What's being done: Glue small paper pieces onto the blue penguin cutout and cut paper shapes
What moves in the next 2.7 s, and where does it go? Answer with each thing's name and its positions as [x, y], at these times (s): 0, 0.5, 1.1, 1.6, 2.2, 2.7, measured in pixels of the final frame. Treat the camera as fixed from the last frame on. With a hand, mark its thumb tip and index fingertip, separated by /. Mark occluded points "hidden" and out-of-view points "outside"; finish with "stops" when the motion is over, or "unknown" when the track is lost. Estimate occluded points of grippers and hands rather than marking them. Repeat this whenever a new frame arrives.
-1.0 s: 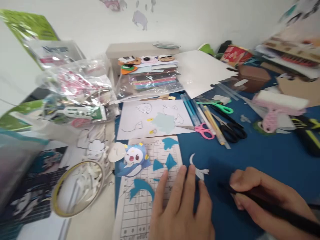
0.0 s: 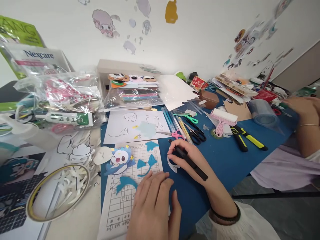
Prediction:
black pen: [190, 162] [193, 165] [198, 168] [207, 176] [198, 210] [193, 201]
white curved paper tail cutout: [173, 166] [172, 166] [174, 167] [181, 178] [161, 185] [155, 183]
left hand: [169, 193]/[175, 184] [170, 193]/[174, 184] [170, 192]/[174, 183] [172, 191]/[174, 185] [151, 184]/[152, 196] [158, 191]/[155, 211]
right hand: [169, 152]/[171, 154] [171, 154]/[172, 156] [175, 156]/[177, 157] [181, 162]/[181, 162] [166, 192]/[176, 184] [151, 173]/[157, 171]

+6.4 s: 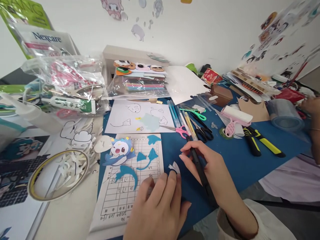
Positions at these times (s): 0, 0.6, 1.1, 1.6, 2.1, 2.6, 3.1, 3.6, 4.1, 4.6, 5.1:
black pen: [202, 175] [210, 177] [198, 177] [195, 179] [201, 176] [199, 188] [191, 192] [224, 179] [219, 175] [217, 176] [217, 183]
white curved paper tail cutout: [175, 169] [175, 167] [176, 170] [176, 183] [181, 172] [176, 171] [172, 171] [173, 172] stops
left hand: [184, 195]/[180, 176] [183, 195]/[181, 178] [172, 193]/[179, 188] [169, 192]/[177, 186] [166, 192]/[175, 182] [169, 193]/[179, 185] [173, 197]/[181, 179] [176, 197]/[179, 180] [175, 196]/[179, 177] [178, 196]/[180, 177] [179, 197]/[180, 178]
right hand: [182, 154]/[183, 154] [184, 157]/[177, 158] [180, 156]/[169, 165] [177, 171]/[171, 168] [177, 162]/[181, 160] [182, 161]/[192, 160] [183, 165]/[188, 166] [189, 164]/[182, 161] [187, 171]/[186, 173] [186, 171]/[184, 173] [186, 172]/[185, 175]

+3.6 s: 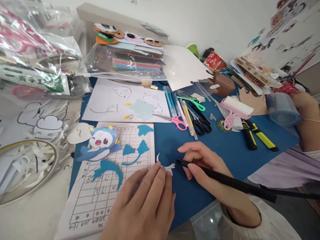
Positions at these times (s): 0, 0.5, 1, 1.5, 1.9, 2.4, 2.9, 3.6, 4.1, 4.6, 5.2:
black pen: [226, 180] [219, 173] [216, 175] [217, 183] [216, 186] [215, 186] [217, 188] [216, 187] [220, 175] [190, 174] [194, 165]
left hand: [168, 196]/[172, 176] [166, 195]/[172, 173] [170, 194]/[173, 173] [171, 196]/[173, 174] [169, 193]/[173, 174] [167, 192]/[172, 175] [169, 193]/[173, 175] [167, 193]/[173, 175] [166, 193]/[172, 174] [160, 193]/[167, 198] [154, 196]/[165, 200]
right hand: [185, 160]/[177, 156] [182, 167]/[180, 170] [181, 167]/[179, 170] [180, 167]/[179, 172] [182, 168]/[180, 174] [183, 168]/[180, 174] [182, 168]/[180, 175] [186, 168]/[182, 175] [184, 163]/[183, 165] [165, 154]/[160, 155] [164, 157]/[164, 154]

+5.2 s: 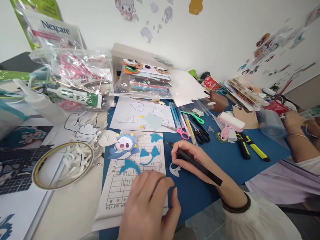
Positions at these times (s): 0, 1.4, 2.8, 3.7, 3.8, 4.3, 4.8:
black pen: [196, 164] [207, 177] [214, 177] stops
white curved paper tail cutout: [174, 171] [180, 164] [175, 162] stops
left hand: [167, 186]/[176, 189] [172, 190]/[179, 186] [177, 193]/[177, 170] [176, 192]/[178, 170] [177, 191]/[178, 168] [180, 187]/[178, 168] [181, 184]/[178, 168]
right hand: [173, 158]/[173, 156] [185, 156]/[187, 159] [185, 168]/[188, 168] [185, 166]/[186, 166] [185, 167]/[185, 165] [185, 168]/[185, 167] [185, 168]/[185, 169]

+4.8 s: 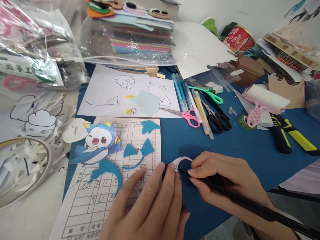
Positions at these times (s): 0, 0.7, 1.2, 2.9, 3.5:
black pen: [246, 203] [236, 208] [234, 205] [230, 201] [231, 204]
right hand: [192, 176]/[193, 181] [193, 174]/[197, 186] [195, 173]/[196, 183] [198, 176]/[197, 186] [193, 176]/[194, 192]

